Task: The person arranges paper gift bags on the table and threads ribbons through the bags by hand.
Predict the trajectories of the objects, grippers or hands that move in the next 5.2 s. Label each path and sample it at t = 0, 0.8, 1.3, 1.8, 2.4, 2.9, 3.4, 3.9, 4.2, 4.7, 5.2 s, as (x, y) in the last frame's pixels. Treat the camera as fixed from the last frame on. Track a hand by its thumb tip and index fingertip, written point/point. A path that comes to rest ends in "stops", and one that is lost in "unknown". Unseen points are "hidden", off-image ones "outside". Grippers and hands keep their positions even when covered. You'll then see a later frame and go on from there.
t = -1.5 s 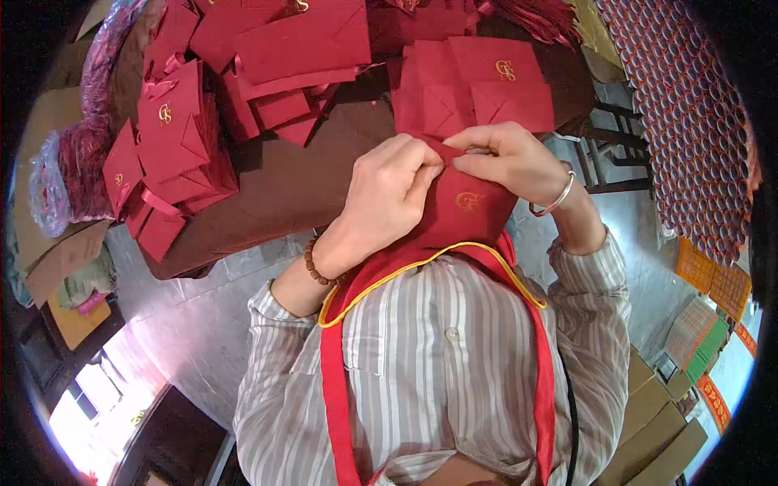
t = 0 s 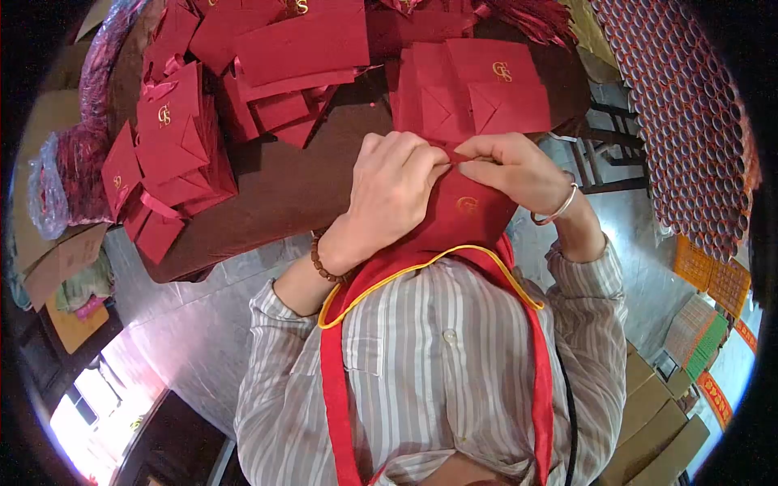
red paper gift bag with gold logo: (462, 204) (473, 217) (466, 210) (451, 211) (446, 210) (442, 215) (451, 204) (455, 200) (461, 197) (431, 194) (423, 199)
pink-red satin ribbon: (452, 164) hidden hidden (419, 187) (418, 185) (432, 123) (427, 172) (425, 163) (426, 163) (443, 130) (471, 138)
left hand: (437, 169)/(438, 162) (439, 183)/(447, 176) (453, 176)/(456, 152) (431, 149)/(423, 144) (444, 157)/(451, 165) (414, 23)/(421, 33) (447, 110)/(448, 97) (407, 140)/(414, 123) (373, 203)/(380, 177) (402, 146)/(415, 135) (386, 313)/(400, 305)
right hand: (461, 169)/(454, 162) (468, 173)/(452, 155) (478, 170)/(460, 157) (459, 180)/(457, 157) (454, 179)/(467, 152) (446, 197)/(455, 179) (456, 173)/(457, 160) (498, 183)/(498, 168) (503, 180)/(505, 167) (464, 163)/(463, 150) (468, 167)/(457, 152)

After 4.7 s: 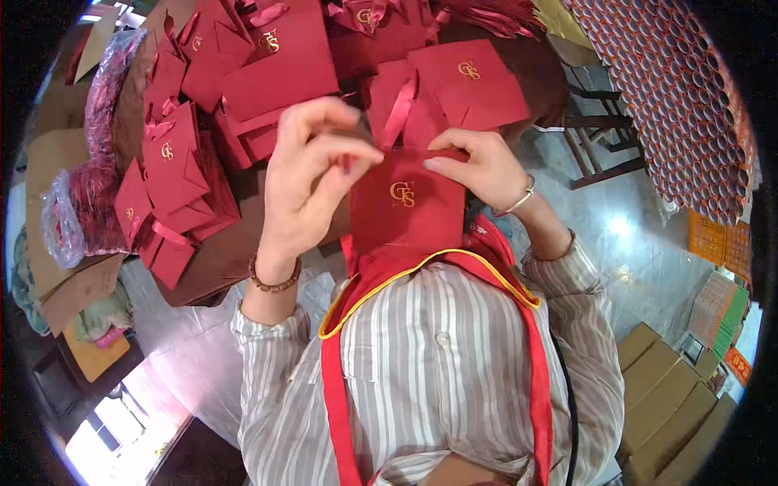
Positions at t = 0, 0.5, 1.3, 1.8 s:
red paper gift bag with gold logo: (407, 198) (400, 203) (410, 204) (423, 207)
left hand: (356, 154)/(368, 143) (323, 288)/(340, 283) (395, 188)/(395, 177) (415, 186)/(405, 184)

